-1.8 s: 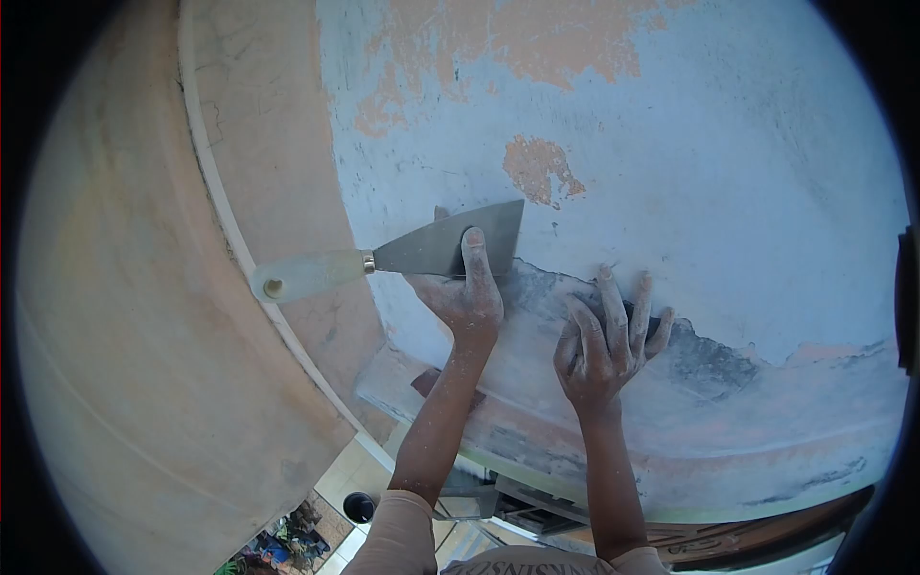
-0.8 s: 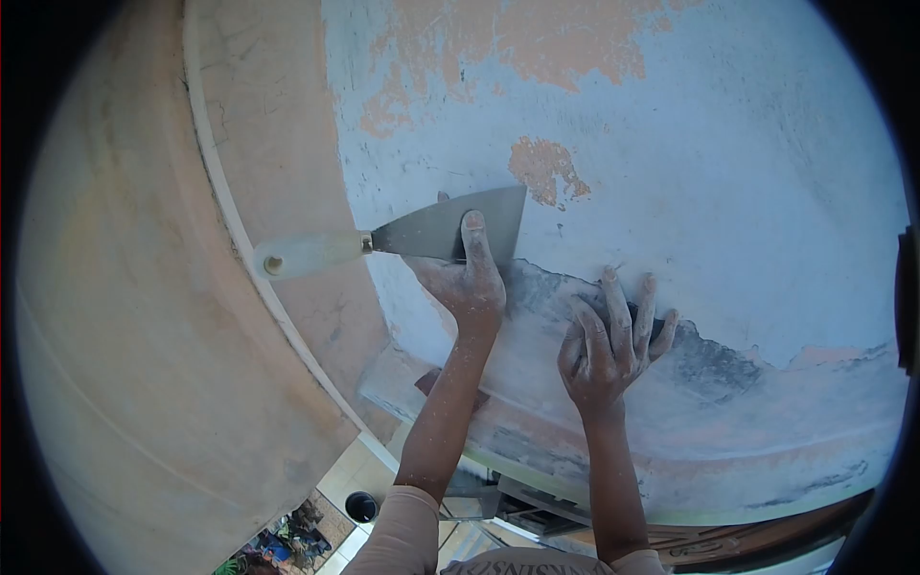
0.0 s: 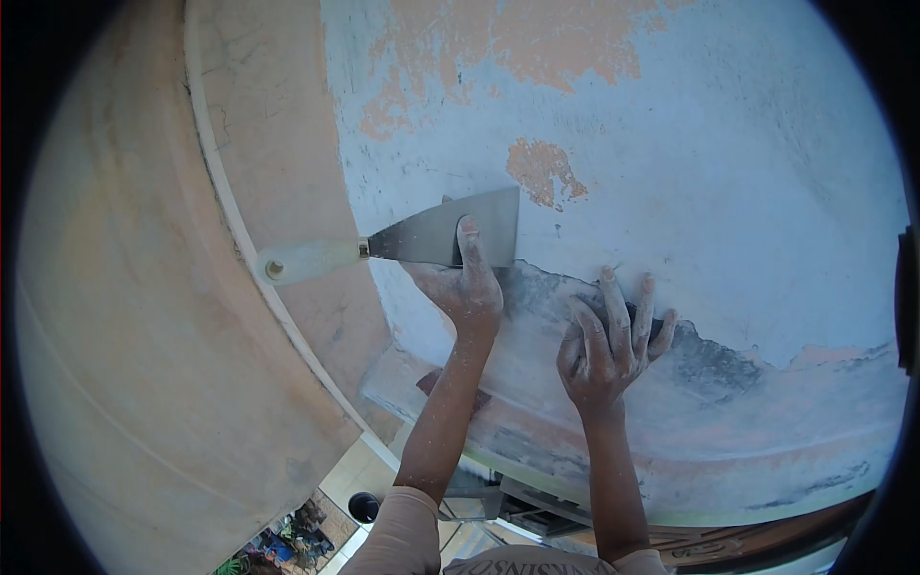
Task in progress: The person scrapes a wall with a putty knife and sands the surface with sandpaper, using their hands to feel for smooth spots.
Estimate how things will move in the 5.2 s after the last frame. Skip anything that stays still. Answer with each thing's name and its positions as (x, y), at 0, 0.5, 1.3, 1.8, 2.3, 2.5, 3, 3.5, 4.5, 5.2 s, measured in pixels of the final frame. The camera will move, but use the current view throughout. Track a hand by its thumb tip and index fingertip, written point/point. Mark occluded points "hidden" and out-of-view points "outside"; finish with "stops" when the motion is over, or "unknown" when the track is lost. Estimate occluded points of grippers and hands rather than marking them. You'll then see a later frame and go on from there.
putty knife with cream handle: (395, 241) (394, 244) (389, 236) (377, 229) (393, 240) (381, 226) (391, 237) (389, 233) (399, 236) (378, 220)
left hand: (464, 218)/(402, 217) (467, 218)/(408, 213) (467, 215)/(395, 206) (459, 209)/(387, 209) (459, 202)/(399, 200) (449, 204)/(393, 200) (466, 215)/(411, 205) (475, 212)/(410, 206) (470, 217)/(416, 206) (450, 198)/(378, 199)

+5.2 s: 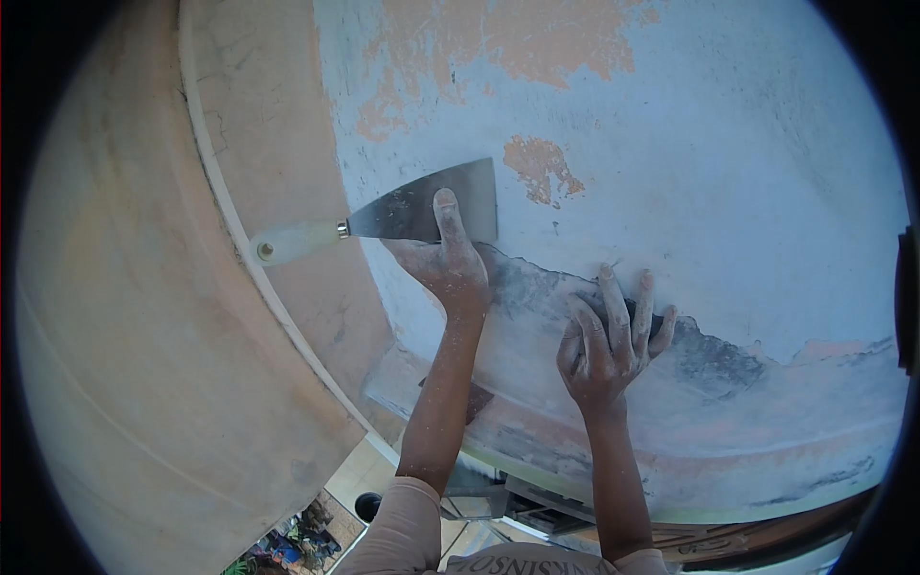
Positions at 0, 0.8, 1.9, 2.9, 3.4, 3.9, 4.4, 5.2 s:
putty knife with cream handle: (375, 221) (394, 218) (399, 228) (411, 245) (421, 249) (412, 249) (407, 242) (379, 240)
left hand: (446, 198)/(375, 200) (475, 196)/(397, 191) (473, 206)/(424, 191) (490, 224)/(418, 208) (492, 221)/(423, 208) (477, 224)/(414, 214) (475, 218)/(408, 217) (459, 223)/(405, 221)

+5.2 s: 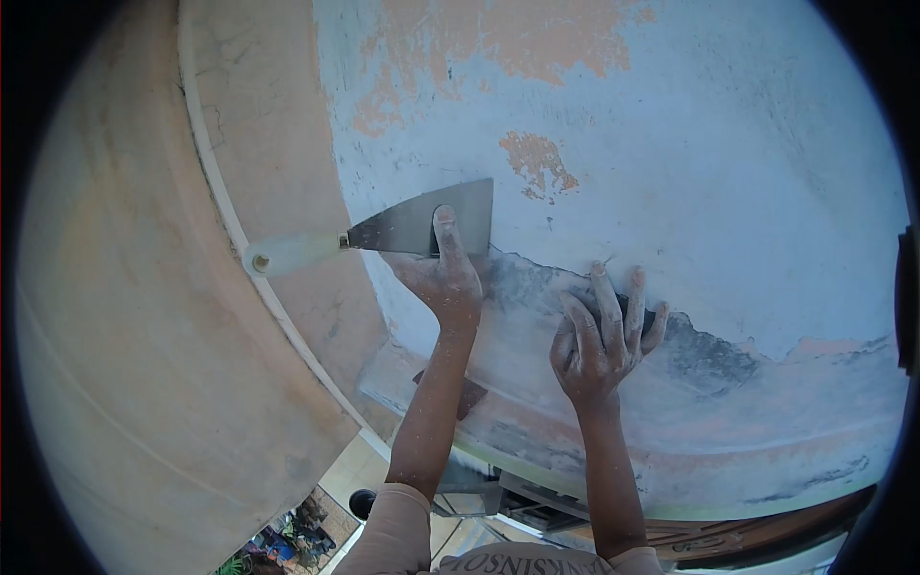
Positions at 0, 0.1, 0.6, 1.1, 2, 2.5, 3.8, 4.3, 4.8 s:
putty knife with cream handle: (374, 234) (394, 250) (401, 241) (456, 252) (590, 328) (662, 312) (703, 310) (609, 46) (556, 32)
left hand: (453, 217)/(400, 216) (466, 223)/(412, 217) (473, 219)/(407, 211) (527, 254)/(466, 221) (577, 371)/(580, 314) (528, 170)/(486, 108) (330, 214)/(340, 176) (395, 196)/(389, 157) (435, 278)/(445, 229)

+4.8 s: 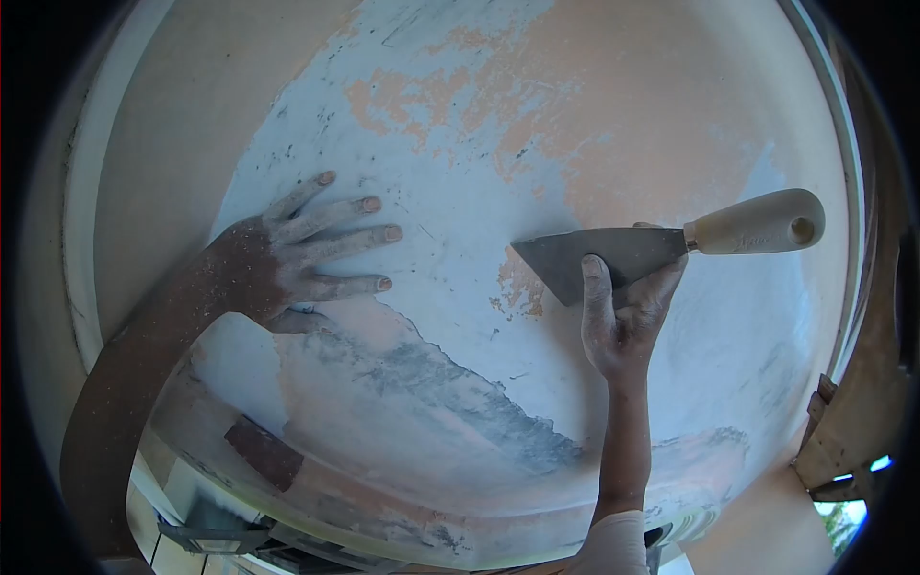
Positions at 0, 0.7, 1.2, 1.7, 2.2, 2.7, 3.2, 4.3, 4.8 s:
putty knife with cream handle: (666, 246) (681, 244) (640, 259) (666, 240) (631, 262) (675, 248) (648, 269) (633, 321) (657, 299)
left hand: (318, 334)/(376, 289) (314, 328)/(367, 282) (318, 323)/(371, 277) (323, 328)/(366, 277) (328, 352)/(371, 310) (333, 346)/(365, 307) stops
right hand: (594, 262)/(649, 221) (611, 258)/(657, 225) (577, 281)/(630, 236) (591, 263)/(643, 226) (581, 279)/(643, 229) (603, 268)/(654, 231) (577, 287)/(637, 244) (575, 318)/(628, 288) (571, 318)/(642, 280)

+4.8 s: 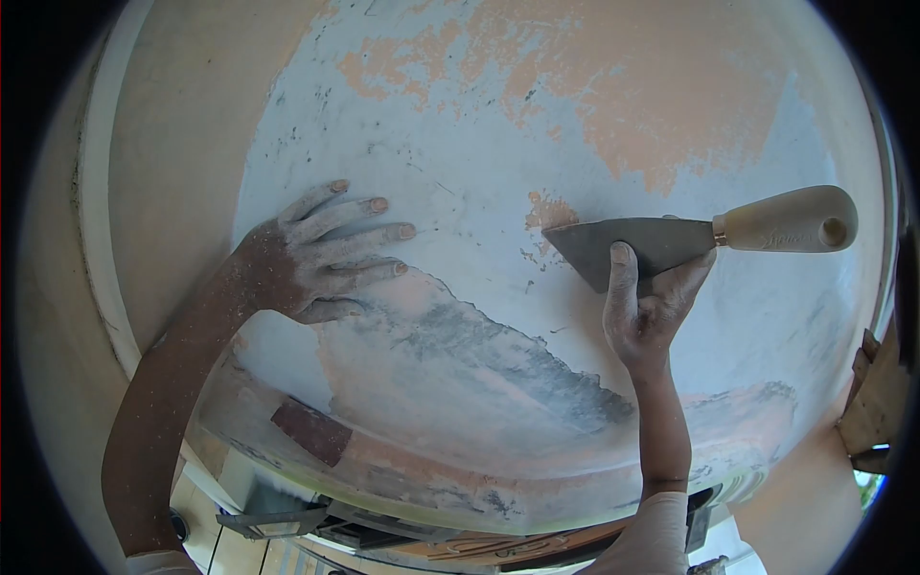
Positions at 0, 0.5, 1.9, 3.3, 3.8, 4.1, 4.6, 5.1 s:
putty knife with cream handle: (694, 237) (662, 268) (698, 243) (690, 256) (668, 245) (701, 219) (712, 196) (670, 200)
left hand: (362, 317)/(392, 269) (358, 316)/(391, 269) (367, 327)/(396, 292) stops
right hand: (605, 264)/(676, 217) (596, 277)/(662, 239) (605, 269)/(674, 226) (608, 265)/(666, 231) (602, 254)/(672, 216) (621, 235)/(683, 201) (616, 222)/(679, 187) (613, 212)/(699, 169)

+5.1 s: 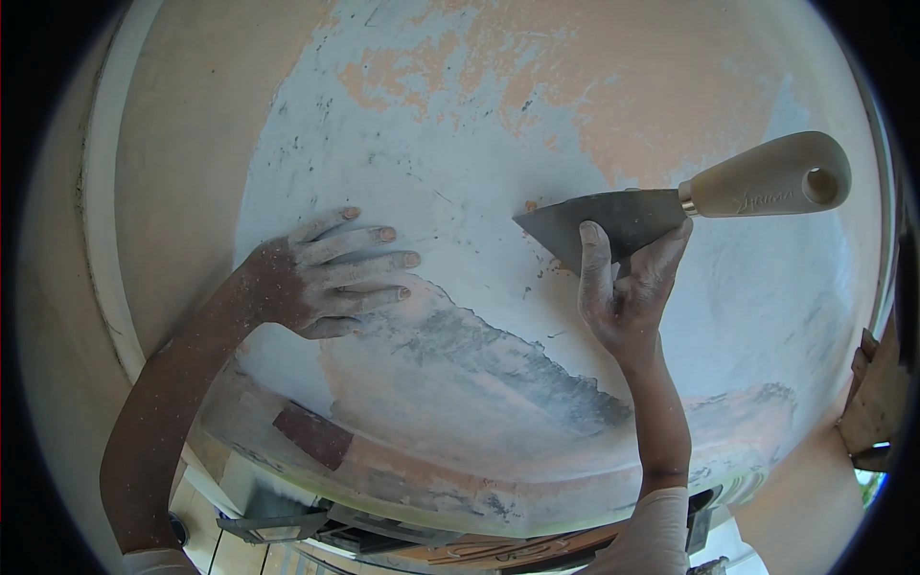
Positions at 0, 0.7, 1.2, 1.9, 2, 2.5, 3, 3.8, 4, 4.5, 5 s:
putty knife with cream handle: (663, 207) (706, 196) (655, 201) (698, 194) (653, 196) (693, 207) (674, 220) (715, 215) (721, 206) (657, 232) (688, 217)
right hand: (608, 220)/(691, 177) (618, 219)/(669, 184) (603, 227)/(672, 179) (604, 216)/(669, 173) (605, 221)/(660, 178) (602, 236)/(677, 193) (599, 238)/(662, 194) (625, 231)/(678, 205) (640, 217)/(698, 184) (600, 249)/(667, 204) (606, 242)/(662, 206)

